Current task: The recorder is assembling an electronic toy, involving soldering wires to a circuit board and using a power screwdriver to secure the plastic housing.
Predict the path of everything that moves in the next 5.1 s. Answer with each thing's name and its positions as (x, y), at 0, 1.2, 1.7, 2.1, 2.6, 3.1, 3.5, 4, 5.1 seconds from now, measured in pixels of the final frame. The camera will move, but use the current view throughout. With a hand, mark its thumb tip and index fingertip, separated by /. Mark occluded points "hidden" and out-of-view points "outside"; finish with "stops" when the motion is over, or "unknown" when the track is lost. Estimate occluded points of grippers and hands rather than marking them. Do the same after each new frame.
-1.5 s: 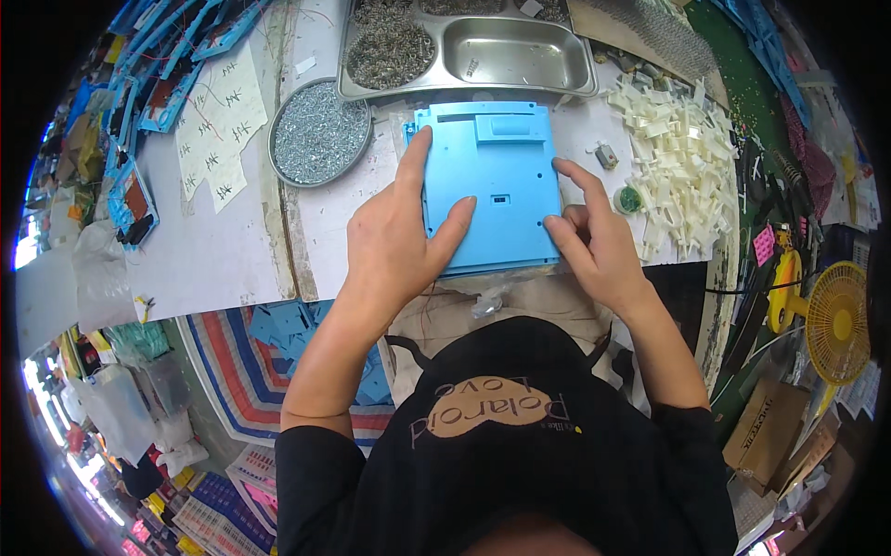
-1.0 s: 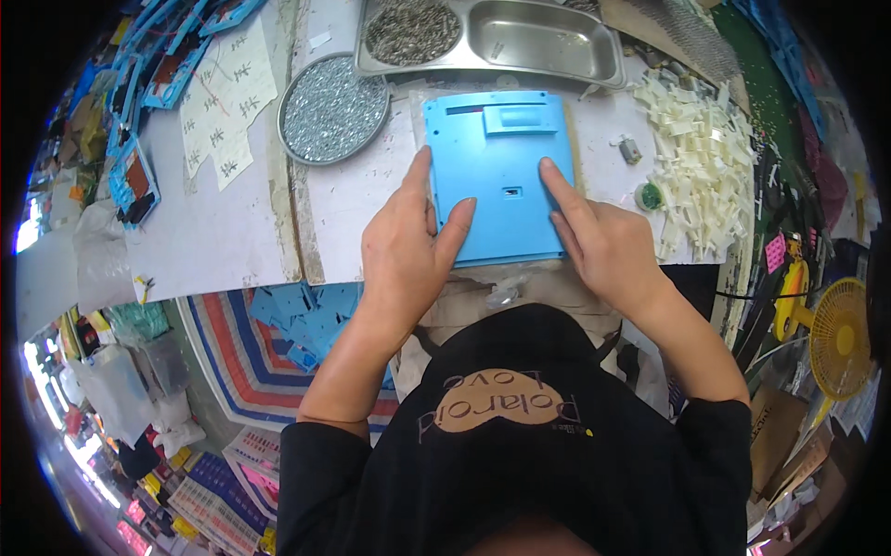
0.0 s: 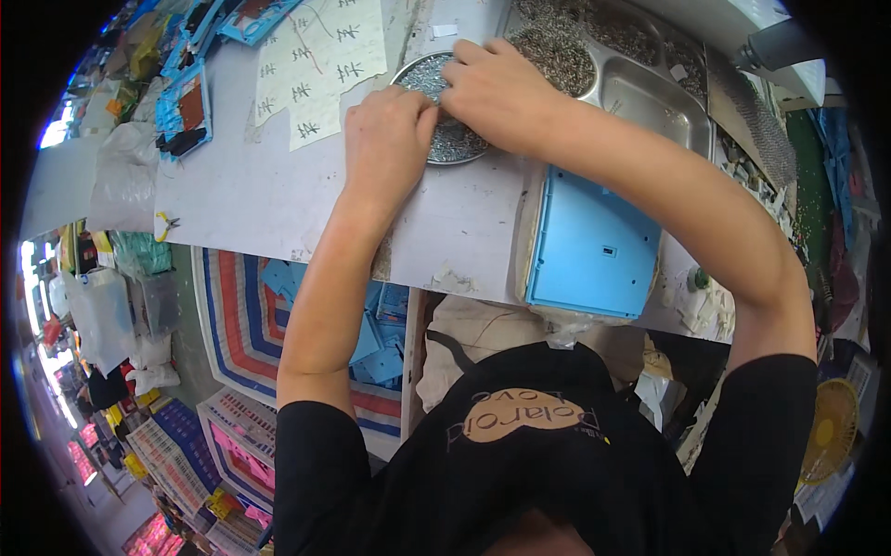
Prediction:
left hand: (435, 114)/(424, 116) (542, 189)/(540, 176) (637, 273)/(632, 279) (637, 349)/(638, 348) (572, 304)/(578, 297) (570, 273)/(584, 268) (625, 241)/(642, 232) (479, 136)/(477, 119) (596, 315)/(606, 305)
right hand: (461, 109)/(466, 103) (643, 231)/(649, 217) (639, 279)/(655, 261) (630, 358)/(646, 335) (702, 226)/(700, 231) (655, 176)/(653, 159) (695, 218)/(693, 199) (691, 235)/(692, 217) (714, 294)/(722, 276)

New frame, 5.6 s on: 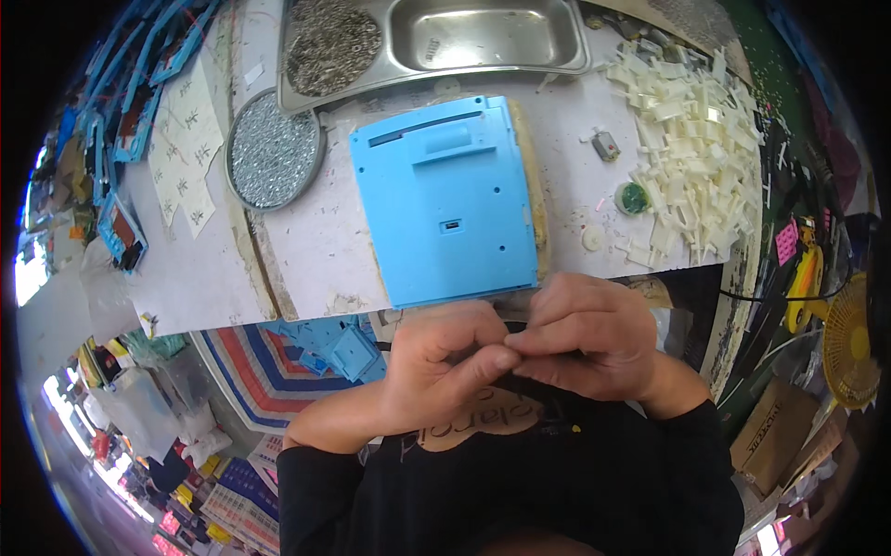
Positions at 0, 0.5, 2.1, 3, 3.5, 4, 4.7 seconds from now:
gray power screwdriver: hidden hidden outside (340, 89) (603, 214) (667, 418) (687, 412)
left hand: (517, 357)/(502, 357) (467, 311)/(458, 309) (471, 310)/(461, 306) (480, 314)/(466, 308) (468, 304)/(462, 293) (487, 291)/(492, 282) (470, 260)/(445, 269)
right hand: (515, 371)/(515, 345) (521, 303)/(536, 279) unknown

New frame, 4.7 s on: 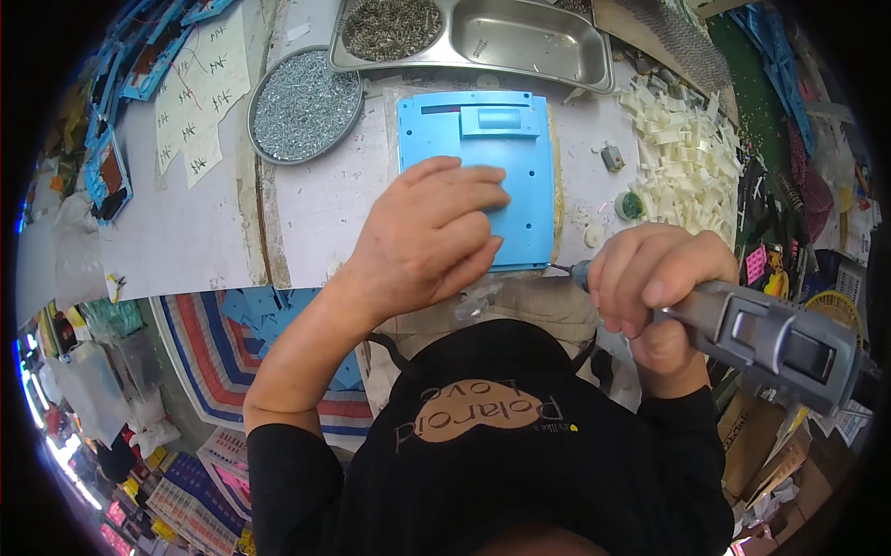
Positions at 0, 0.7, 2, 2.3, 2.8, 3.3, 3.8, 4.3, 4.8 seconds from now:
gray power screwdriver: (724, 322) (684, 317) outside (669, 141) (652, 178) (670, 196) (503, 94) outside outside
left hand: (494, 234)/(473, 238) (491, 238)/(477, 241) (489, 244)/(475, 247) (449, 232)/(432, 245) (454, 228)/(442, 235) (460, 228)/(466, 219) (441, 223)/(438, 201) (318, 121)/(315, 122) (330, 128)/(318, 129)
right hand: (639, 353)/(653, 288) (548, 314)/(592, 264) (563, 5)/(562, 16) (654, 231)/(619, 151) (535, 265)/(552, 191) (717, 328)/(663, 186) (592, 199)/(507, 93) outside/(379, 4) (372, 31)/(409, 46)

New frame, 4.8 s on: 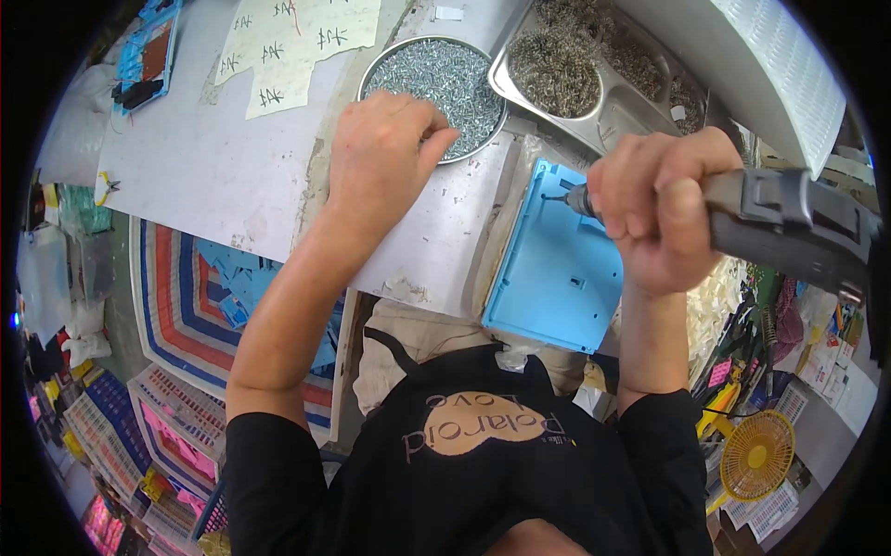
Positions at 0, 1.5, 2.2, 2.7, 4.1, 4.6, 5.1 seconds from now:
blue plastic toy housing: (560, 259) (560, 259) (560, 259) (560, 259) (560, 259) (572, 256) (166, 152)
gray power screwdriver: (738, 220) (662, 358) (677, 437) (613, 460) (783, 340) (746, 373) (781, 399)
left hand: (450, 133)/(439, 128) (490, 289)/(482, 283) (500, 303)/(497, 299) (430, 269)/(487, 226) (535, 311)/(571, 254) (539, 309)/(577, 256) (398, 205)/(381, 106)
right hand: (674, 175)/(666, 189) (525, 351)/(560, 307) (649, 485)/(644, 395) (486, 420)/(520, 399) (774, 322)/(762, 290) (704, 356)/(695, 327) (815, 416)/(815, 403)

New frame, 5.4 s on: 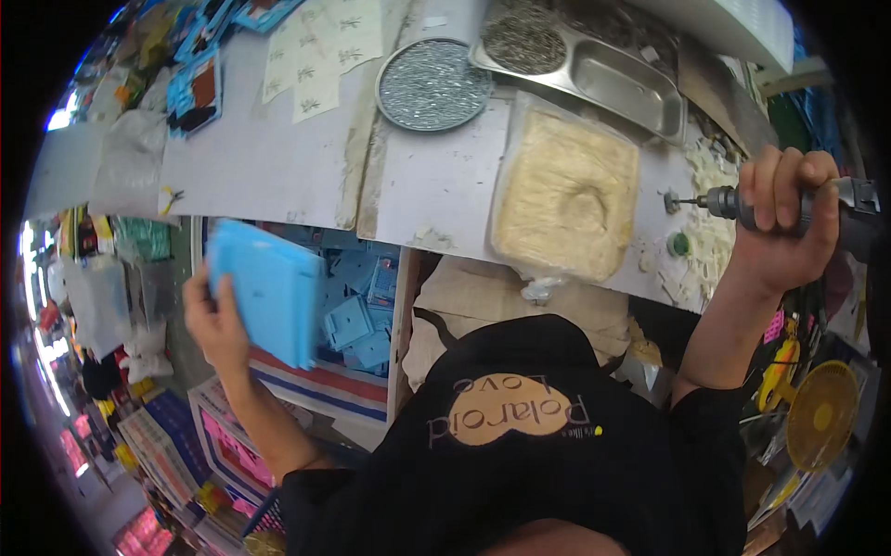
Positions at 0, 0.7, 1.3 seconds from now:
blue plastic toy housing: (265, 292) (209, 350) (230, 229)
gray power screwdriver: (787, 208) (761, 192) (775, 208)
left hand: (237, 281)/(228, 264) (92, 365)/(93, 283) (117, 254)/(138, 175)
right hand: (828, 193)/(802, 166) (812, 168)/(780, 135) (822, 187)/(798, 153)

